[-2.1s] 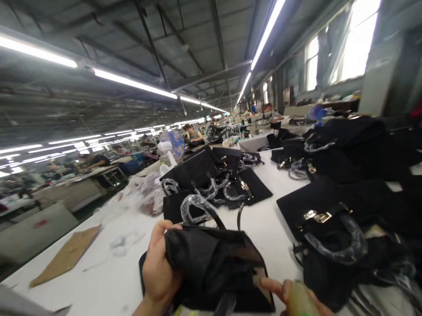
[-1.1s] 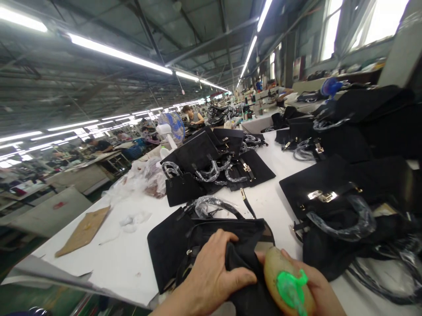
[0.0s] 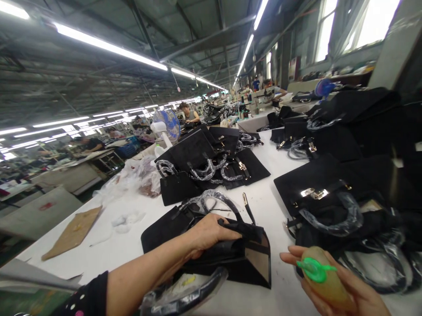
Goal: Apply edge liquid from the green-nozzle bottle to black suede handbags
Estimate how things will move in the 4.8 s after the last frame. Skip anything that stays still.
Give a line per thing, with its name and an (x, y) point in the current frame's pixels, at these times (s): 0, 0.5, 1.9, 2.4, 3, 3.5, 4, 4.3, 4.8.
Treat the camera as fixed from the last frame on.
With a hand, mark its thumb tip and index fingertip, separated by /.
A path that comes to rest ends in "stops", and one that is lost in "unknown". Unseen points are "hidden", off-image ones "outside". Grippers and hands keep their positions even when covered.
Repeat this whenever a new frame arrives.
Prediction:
black suede handbag: (221, 255) (226, 247) (212, 280) (218, 293) (218, 297) (220, 299) stops
squeeze bottle with green nozzle: (322, 279) (322, 277) (342, 281) (336, 289) (317, 282) (313, 281) (314, 283) stops
left hand: (240, 238)/(235, 238) (232, 218)/(226, 217) (245, 238)/(244, 239) (259, 254)/(257, 253) stops
right hand: (315, 266)/(301, 250) (315, 261)/(300, 248) (351, 269)/(328, 262) (333, 284)/(331, 271) (315, 280)/(311, 261) (310, 281)/(300, 256) (314, 282)/(303, 262) stops

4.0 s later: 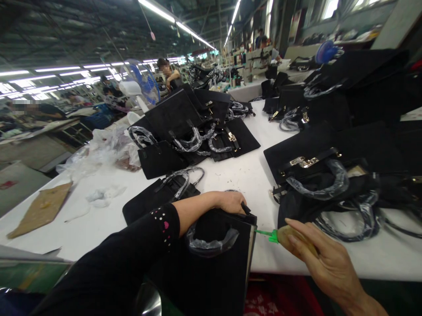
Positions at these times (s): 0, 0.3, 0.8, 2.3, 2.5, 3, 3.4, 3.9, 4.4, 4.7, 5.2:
black suede handbag: (206, 259) (206, 259) (206, 260) (206, 260) (206, 262) (205, 261) (203, 259) (206, 239) (212, 227) (213, 230) (213, 233)
squeeze bottle with green nozzle: (294, 241) (296, 239) (297, 240) (295, 257) (293, 268) (293, 275) (292, 268) (293, 252) (296, 236) (290, 240) (291, 244)
left hand: (248, 220)/(242, 219) (247, 219)/(242, 219) (247, 221)/(243, 220) (245, 219)/(242, 218) (244, 218)/(242, 217) (245, 217)/(240, 216) (246, 217)/(239, 215) (243, 201)/(234, 200) (235, 188)/(229, 193) stops
right hand: (294, 239)/(287, 224) (297, 238)/(291, 222) (295, 238)/(289, 223) (296, 259)/(287, 244) (293, 264)/(283, 250) (291, 270)/(280, 258) (293, 268)/(283, 255) (294, 253)/(286, 240) (297, 239)/(291, 227) (289, 240)/(281, 229) (288, 243)/(279, 232)

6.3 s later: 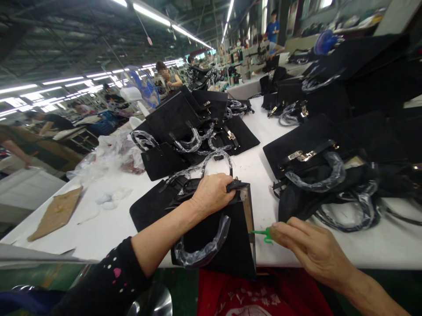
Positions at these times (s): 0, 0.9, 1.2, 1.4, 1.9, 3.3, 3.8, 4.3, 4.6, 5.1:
black suede handbag: (215, 230) (216, 229) (216, 230) (216, 230) (216, 230) (216, 231) (217, 231) (215, 219) (213, 221) (210, 223)
squeeze bottle with green nozzle: (287, 236) (288, 240) (289, 242) (289, 241) (290, 240) (293, 254) (296, 259) (293, 232) stops
left hand: (232, 188)/(230, 190) (231, 188)/(229, 190) (230, 192)/(231, 193) (231, 195)/(231, 194) (230, 195)/(230, 194) (230, 196)/(231, 193) (230, 194)/(230, 192) (230, 201)/(236, 195) (230, 207)/(237, 202) (226, 217)/(238, 203)
right hand: (284, 238)/(274, 229) (284, 240)/(275, 230) (287, 237)/(279, 228) (288, 238)/(280, 228) (289, 238)/(281, 227) (291, 248)/(283, 238) (294, 253)/(284, 244) (292, 231)/(285, 218) (292, 231)/(287, 219) (295, 234)/(289, 224)

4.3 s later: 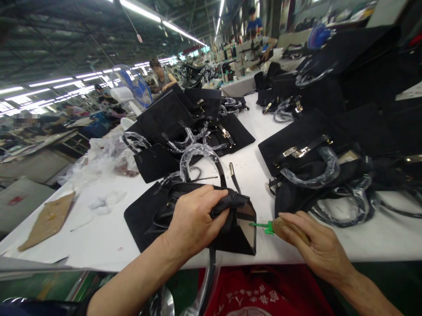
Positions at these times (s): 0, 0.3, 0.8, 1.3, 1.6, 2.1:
black suede handbag: (208, 223) (206, 225) (203, 227) (203, 229) (203, 228) (204, 234)
squeeze bottle with green nozzle: (288, 231) (289, 230) (290, 232) (292, 243) (292, 242) (294, 248)
left hand: (223, 203)/(228, 196) (223, 209)/(230, 204) (220, 220)/(231, 205) (218, 222)/(230, 208) (219, 221)/(232, 207) (219, 227)/(231, 212)
right hand: (288, 229)/(280, 217) (288, 229)/(282, 217) (290, 233)/(284, 222) (291, 238)/(284, 229) (291, 238)/(284, 230) (290, 240)/(283, 233)

